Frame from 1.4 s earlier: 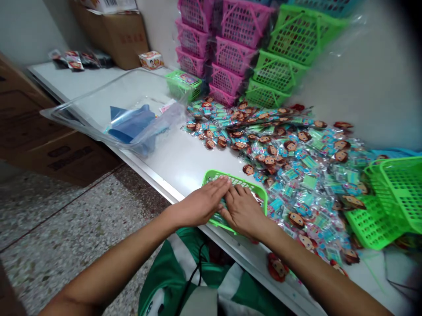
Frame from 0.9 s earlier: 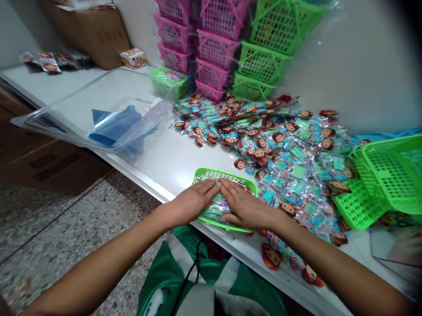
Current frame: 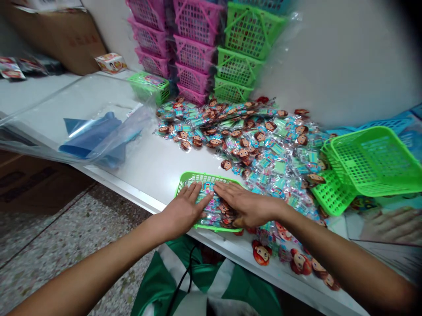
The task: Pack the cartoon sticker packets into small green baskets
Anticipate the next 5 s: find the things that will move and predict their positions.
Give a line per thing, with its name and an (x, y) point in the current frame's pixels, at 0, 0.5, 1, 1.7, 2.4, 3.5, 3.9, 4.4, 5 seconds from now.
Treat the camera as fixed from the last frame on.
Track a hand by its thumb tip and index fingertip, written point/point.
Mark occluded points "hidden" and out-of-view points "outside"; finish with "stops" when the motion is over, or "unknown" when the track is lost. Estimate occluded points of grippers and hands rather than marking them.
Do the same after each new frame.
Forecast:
green plastic basket: (210, 202) (210, 202) (209, 202) (194, 197) (192, 196) (187, 191) stops
left hand: (204, 212)/(211, 194) (205, 210)/(210, 193) (203, 211)/(211, 192) (190, 229)/(192, 182) (181, 207)/(200, 185) (237, 250)/(245, 229) (239, 243)/(243, 226) (242, 210)/(245, 205) (239, 213)/(244, 214)
right hand: (233, 223)/(213, 189) (226, 208)/(219, 196) (220, 197)/(216, 176) (196, 197)/(191, 177) (225, 117)/(215, 111) (262, 171)/(265, 167) (232, 179)/(234, 166) (257, 207)/(254, 219) (250, 201)/(247, 204)

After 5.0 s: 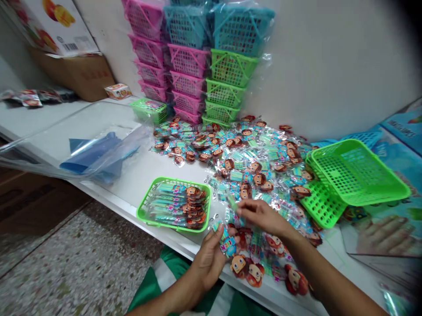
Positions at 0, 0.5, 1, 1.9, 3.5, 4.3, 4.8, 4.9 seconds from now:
bunch of cartoon sticker packets: (231, 248) (229, 248) (222, 240) (234, 255) (232, 256) (226, 257) stops
left hand: (224, 226)/(230, 227) (221, 225)/(230, 223) (228, 226)/(230, 223) (231, 235)/(230, 220) (222, 235)/(229, 233) (228, 248)/(226, 233) stops
right hand: (235, 212)/(233, 217) (229, 193)/(228, 191) (232, 238)/(228, 237) (233, 224)/(237, 238) (250, 267)/(240, 263) (241, 192)/(233, 182) (243, 195)/(237, 189) (247, 212)/(240, 203)

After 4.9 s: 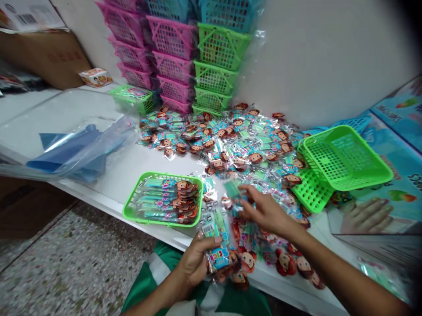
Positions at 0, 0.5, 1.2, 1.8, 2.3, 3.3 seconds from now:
bunch of cartoon sticker packets: (220, 248) (210, 274) (218, 281) (218, 276) (219, 275) (216, 273)
left hand: (221, 239)/(223, 225) (214, 265)/(214, 251) (214, 272)/(219, 244) (218, 257)/(218, 249) (220, 256)/(222, 244) (220, 259)/(223, 242)
right hand: (240, 204)/(233, 195) (249, 235)/(241, 231) (232, 275)/(228, 276) (247, 191)/(245, 192) (260, 172)/(263, 176) (210, 179)/(211, 177)

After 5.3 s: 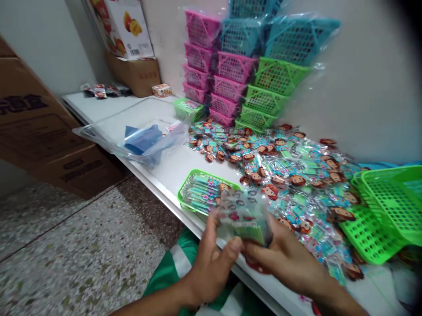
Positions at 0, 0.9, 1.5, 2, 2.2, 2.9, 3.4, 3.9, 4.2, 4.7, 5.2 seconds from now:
green plastic basket: (206, 195) (214, 203) (217, 204) (216, 201) (216, 202) (213, 199) (214, 200) (213, 199) (207, 198) stops
bunch of cartoon sticker packets: (243, 217) (206, 197) (212, 205) (210, 197) (211, 197) (215, 199) (219, 199) (219, 195) (216, 196) (219, 198) (221, 199)
empty green plastic basket: (399, 200) (399, 200) (399, 200) (399, 200) (399, 200) (399, 200) (399, 200) (399, 200) (399, 200) (399, 200) outside
left hand: (233, 235)/(231, 213) (198, 190)/(188, 178) (202, 193)/(206, 176) (206, 193)/(208, 180) (207, 193)/(209, 182) (216, 207)/(222, 184) (218, 204)/(229, 192) stops
right hand: (247, 237)/(243, 215) (211, 207)/(204, 178) (205, 185)/(206, 178) (210, 191)/(210, 176) (212, 203)/(210, 180) (212, 204)/(215, 179) (229, 212)/(225, 191) (235, 214)/(230, 198) (233, 207)/(234, 202) (362, 237)/(366, 237) outside

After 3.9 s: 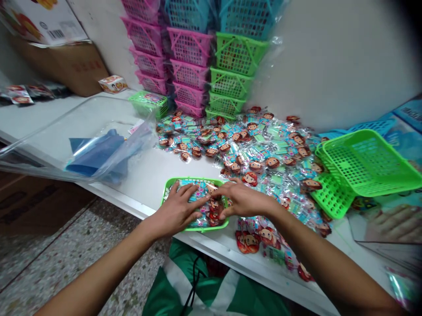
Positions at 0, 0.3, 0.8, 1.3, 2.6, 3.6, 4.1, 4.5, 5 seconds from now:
green plastic basket: (196, 205) (193, 205) (195, 204) (196, 204) (199, 205) (195, 209) (194, 209) (193, 209) (191, 213)
green perforated basket lid: (332, 195) (332, 195) (332, 195) (332, 195) (293, 149) (195, 200) (191, 202) (195, 201) (198, 202)
empty green plastic basket: (371, 163) (371, 163) (371, 163) (388, 142) (359, 171) stops
second green perforated lid: hidden hidden hidden (383, 123) (310, 149) stops
left hand: (201, 213)/(212, 198) (198, 211)/(210, 198) (199, 211)/(211, 196) (198, 211)/(211, 196) (202, 210)/(212, 191) (195, 220)/(197, 216) unknown
right hand: (220, 217)/(212, 200) (218, 210)/(217, 203) (330, 203)/(333, 201) outside (343, 190)/(334, 169) (226, 207)/(220, 179) (209, 203)/(215, 178) (207, 204)/(209, 181) (205, 206)/(207, 184)

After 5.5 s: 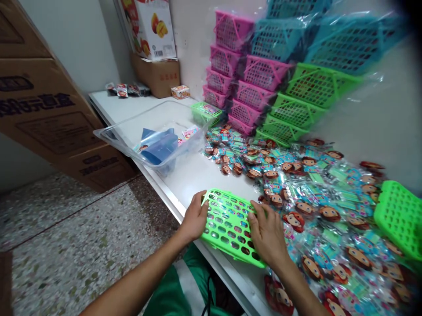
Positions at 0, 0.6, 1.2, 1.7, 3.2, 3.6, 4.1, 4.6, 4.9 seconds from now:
left hand: (209, 201)/(209, 190) (211, 195)/(213, 186) (211, 195)/(212, 185) (213, 194)/(215, 183) (231, 253)/(249, 217) (227, 257)/(246, 217) (210, 203)/(207, 196) (207, 201)/(207, 194) (206, 200)/(206, 190)
right hand: (252, 216)/(253, 203) (253, 204)/(249, 205) (244, 208)/(245, 197) (250, 201)/(247, 207) (246, 206)/(243, 196) (243, 207)/(244, 200) (242, 205)/(238, 198) (237, 196)/(236, 202) (237, 196)/(236, 202)

